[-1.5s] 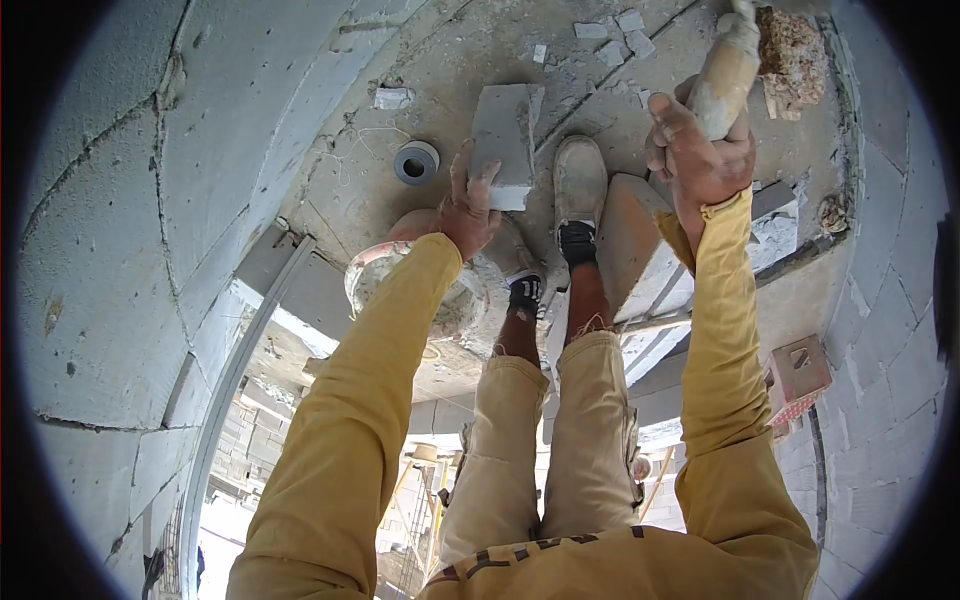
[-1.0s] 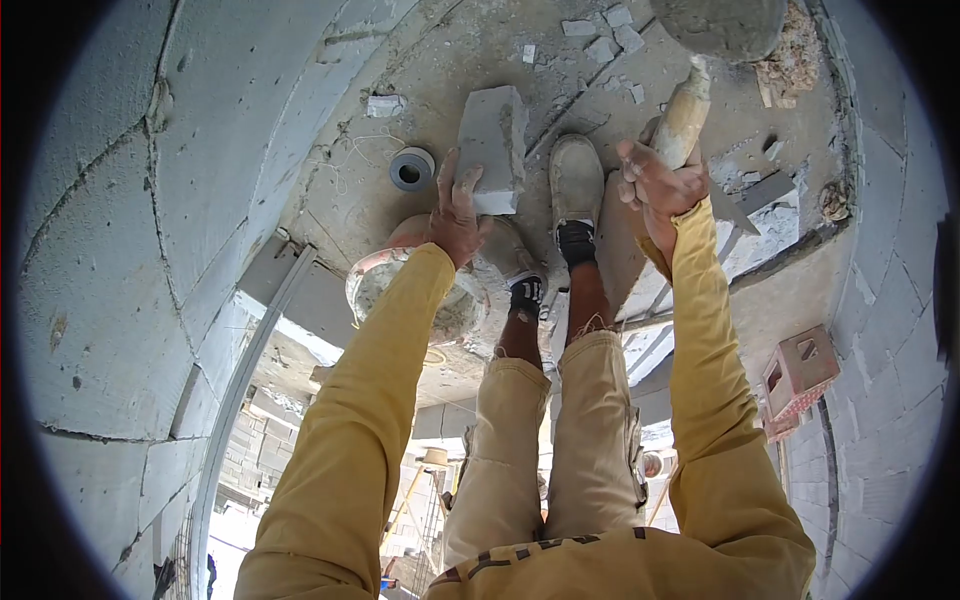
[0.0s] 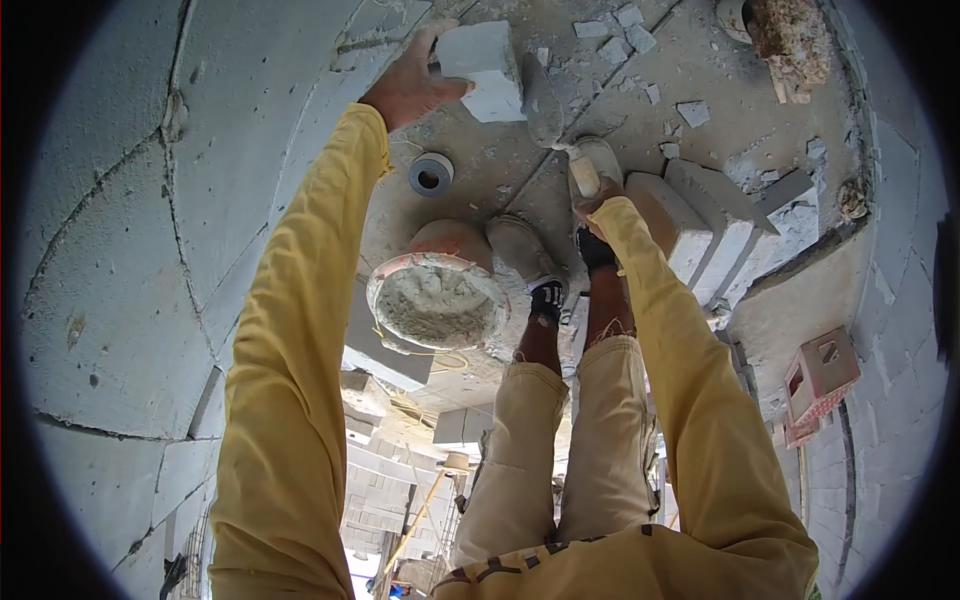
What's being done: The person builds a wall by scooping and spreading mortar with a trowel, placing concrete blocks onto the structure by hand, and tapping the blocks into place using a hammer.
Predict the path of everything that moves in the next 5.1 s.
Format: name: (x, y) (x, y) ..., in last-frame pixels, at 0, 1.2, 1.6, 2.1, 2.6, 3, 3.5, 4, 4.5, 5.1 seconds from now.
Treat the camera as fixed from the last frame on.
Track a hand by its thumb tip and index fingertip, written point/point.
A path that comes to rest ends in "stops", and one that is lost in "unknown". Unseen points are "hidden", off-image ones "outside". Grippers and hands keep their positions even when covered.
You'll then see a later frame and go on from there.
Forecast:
small gray concrete block: (483, 69) (486, 61) (489, 66) (483, 76) (487, 83) (486, 91) (486, 86) (487, 78) (486, 113) (533, 103)
steel trowel with wooden handle: (554, 138) (556, 115) (559, 125) (554, 98) (573, 73) (554, 88) (608, 82) (542, 142) (621, 164) (589, 143)
left hand: (470, 80)/(450, 30) (483, 67)/(461, 13) (483, 84)/(468, 26) (479, 104)/(469, 38) (482, 111)/(469, 43) (478, 125)/(466, 58) (479, 117)/(463, 49) (486, 103)/(462, 38) (451, 128)/(458, 143) (512, 115)/(528, 131)
right hand: (577, 185)/(588, 168) (586, 183)/(601, 177) (585, 182)/(599, 175) (575, 183)/(600, 163) (599, 159)/(613, 151) (593, 173)/(608, 156) (578, 180)/(593, 164) (559, 221)/(573, 211) (593, 236)/(606, 229) (581, 223)/(592, 208)

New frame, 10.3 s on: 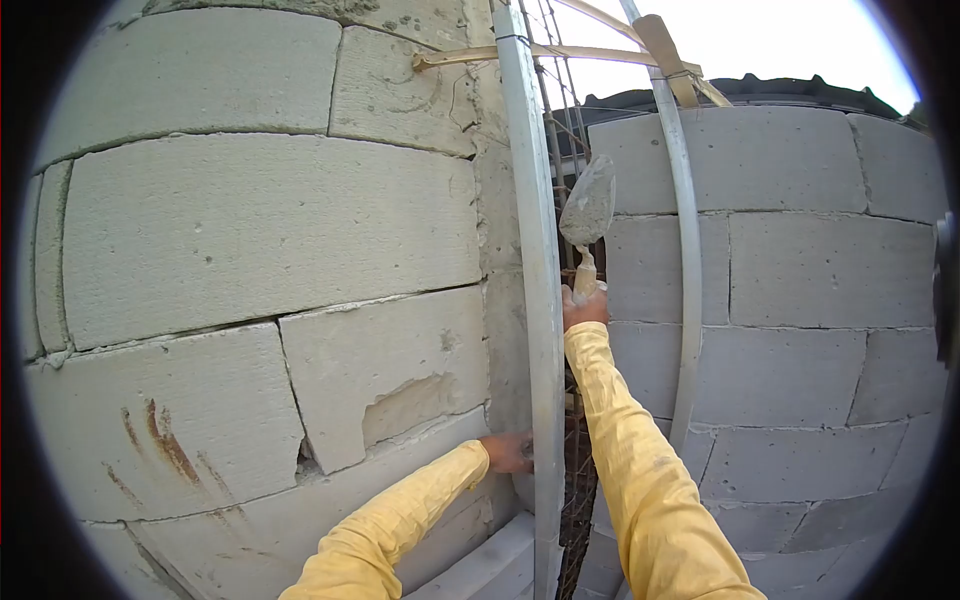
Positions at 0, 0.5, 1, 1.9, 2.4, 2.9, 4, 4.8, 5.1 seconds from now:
steel trowel with wooden handle: (586, 231) (599, 231) (605, 235) (622, 242) (616, 240) (608, 255) (610, 263) (592, 267) (586, 267)
left hand: (537, 468)/(540, 444) (523, 296)/(515, 276) (553, 245)/(535, 224) (550, 243)/(521, 213) (569, 203)/(522, 185) (570, 216)/(515, 178) (586, 216)/(545, 200) (587, 218)/(524, 171) (573, 219)/(512, 182)
right hand: (565, 288)/(590, 286) (565, 289)/(594, 287) (568, 287)/(593, 290) (577, 291)/(599, 291) (573, 296)/(590, 294) (566, 314)/(583, 303) (560, 311)/(578, 306) (563, 312)/(583, 305) (561, 313)/(575, 308)

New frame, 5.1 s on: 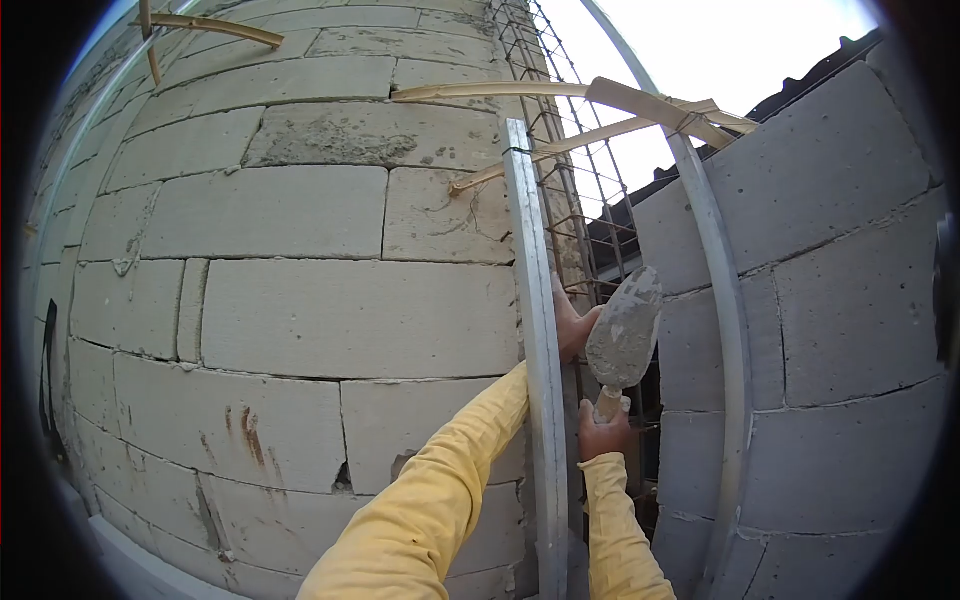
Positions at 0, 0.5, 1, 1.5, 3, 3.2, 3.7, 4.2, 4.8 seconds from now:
steel trowel with wooden handle: (618, 357) (612, 360) (611, 358) (611, 359) (661, 371) (667, 379) (671, 381) (672, 380) (682, 378)
left hand: (604, 309)/(552, 280) (600, 314)/(548, 285) (599, 313)/(548, 285) (597, 312)/(549, 285) (529, 229)/(518, 213) (521, 194)/(517, 184) (536, 203)/(529, 200) (517, 252)/(512, 234) (493, 240)/(487, 234)

